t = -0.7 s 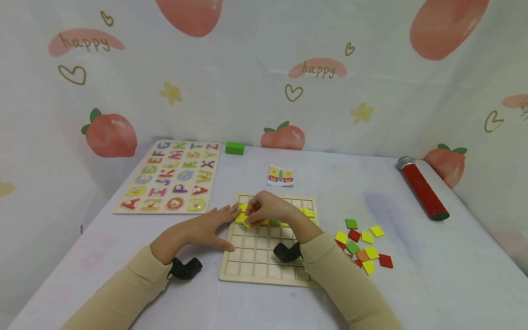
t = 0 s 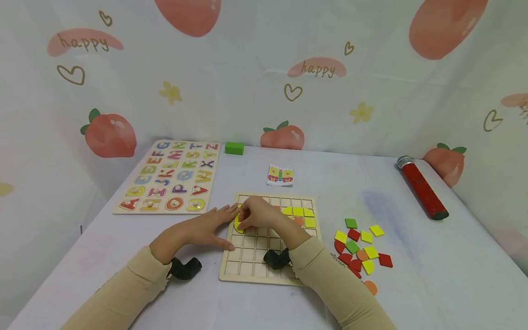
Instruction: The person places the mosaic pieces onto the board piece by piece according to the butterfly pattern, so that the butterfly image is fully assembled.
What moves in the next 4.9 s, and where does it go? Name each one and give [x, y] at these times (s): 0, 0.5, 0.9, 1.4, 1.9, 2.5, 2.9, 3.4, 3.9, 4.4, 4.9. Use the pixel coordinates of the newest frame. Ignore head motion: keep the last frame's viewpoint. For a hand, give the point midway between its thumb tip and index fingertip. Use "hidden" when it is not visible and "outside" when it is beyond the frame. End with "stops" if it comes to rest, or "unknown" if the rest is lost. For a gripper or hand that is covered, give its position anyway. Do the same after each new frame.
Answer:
yellow square mosaic piece: [341, 237] [341, 237] [341, 237] [341, 237] [341, 237] [341, 237] [341, 237] [341, 236] [330, 225] [287, 221] [254, 227]
right hand: [237, 228] [237, 227] [237, 228] [235, 229] [265, 219] [322, 218] [335, 233] [340, 240] [327, 224] [285, 220] [253, 225]

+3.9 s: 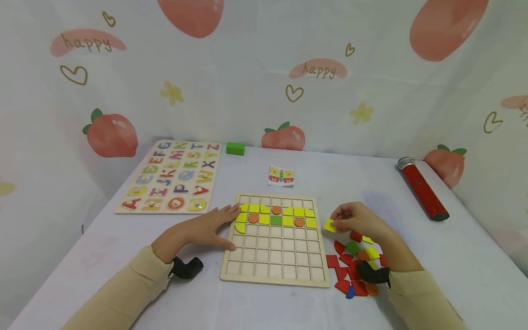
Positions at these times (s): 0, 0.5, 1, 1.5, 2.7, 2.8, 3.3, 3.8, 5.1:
yellow square mosaic piece: [331, 225] [288, 221] [256, 226] [252, 229] stops
right hand: [328, 224] [286, 220] [254, 225] [251, 228] [266, 220] [277, 218] [330, 212] [364, 222] [368, 225]

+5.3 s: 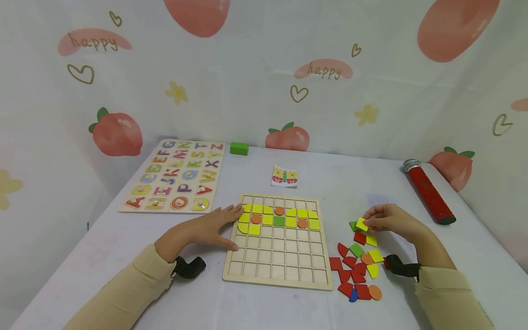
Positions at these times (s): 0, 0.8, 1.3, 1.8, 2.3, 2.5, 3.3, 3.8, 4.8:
yellow square mosaic piece: [363, 225] [307, 221] [279, 223] [267, 229] stops
right hand: [361, 223] [305, 219] [278, 221] [265, 228] [264, 233] [264, 233] [321, 215] [349, 217] [356, 228]

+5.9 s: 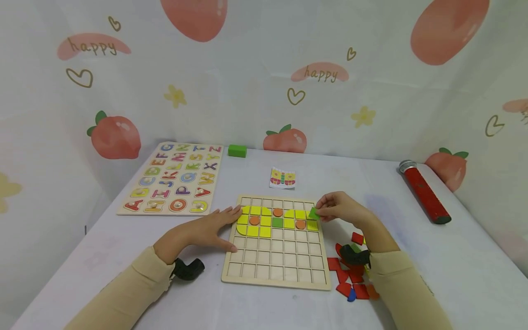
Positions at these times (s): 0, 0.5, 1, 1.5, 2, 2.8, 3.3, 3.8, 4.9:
green square mosaic piece: [315, 214] [283, 226] [277, 233] stops
yellow square mosaic piece: [369, 240] [369, 240] [369, 240] [369, 240] [369, 240] [369, 240] [369, 240] [367, 237] [299, 226]
right hand: [314, 213] [282, 224] [276, 232] [277, 232] [304, 221] [364, 237] [367, 241] [366, 238] [298, 225]

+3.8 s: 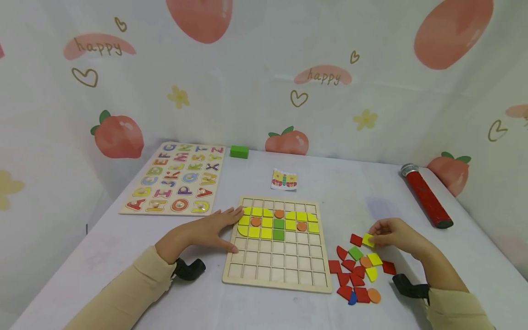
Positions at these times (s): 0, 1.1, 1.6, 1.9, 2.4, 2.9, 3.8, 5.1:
yellow square mosaic piece: [369, 240] [300, 227] [291, 234] stops
yellow square mosaic piece: [375, 259] [375, 259] [375, 259] [375, 259] [375, 259] [375, 259] [374, 258] [366, 242]
right hand: [368, 241] [300, 226] [289, 233] [289, 235] [298, 232] [340, 239] [372, 259] [363, 243]

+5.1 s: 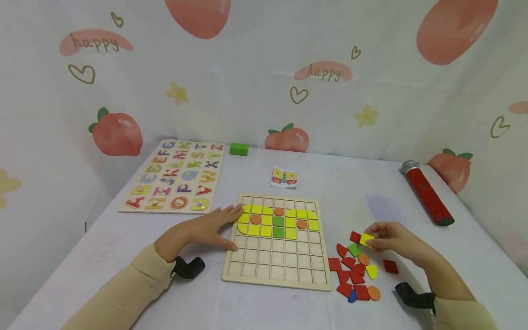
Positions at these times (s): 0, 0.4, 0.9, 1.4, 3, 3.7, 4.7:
yellow square mosaic piece: [366, 240] [337, 227] [309, 227] [303, 235] stops
right hand: [363, 241] [334, 228] [307, 226] [302, 232] [331, 241] [369, 268] [370, 270]

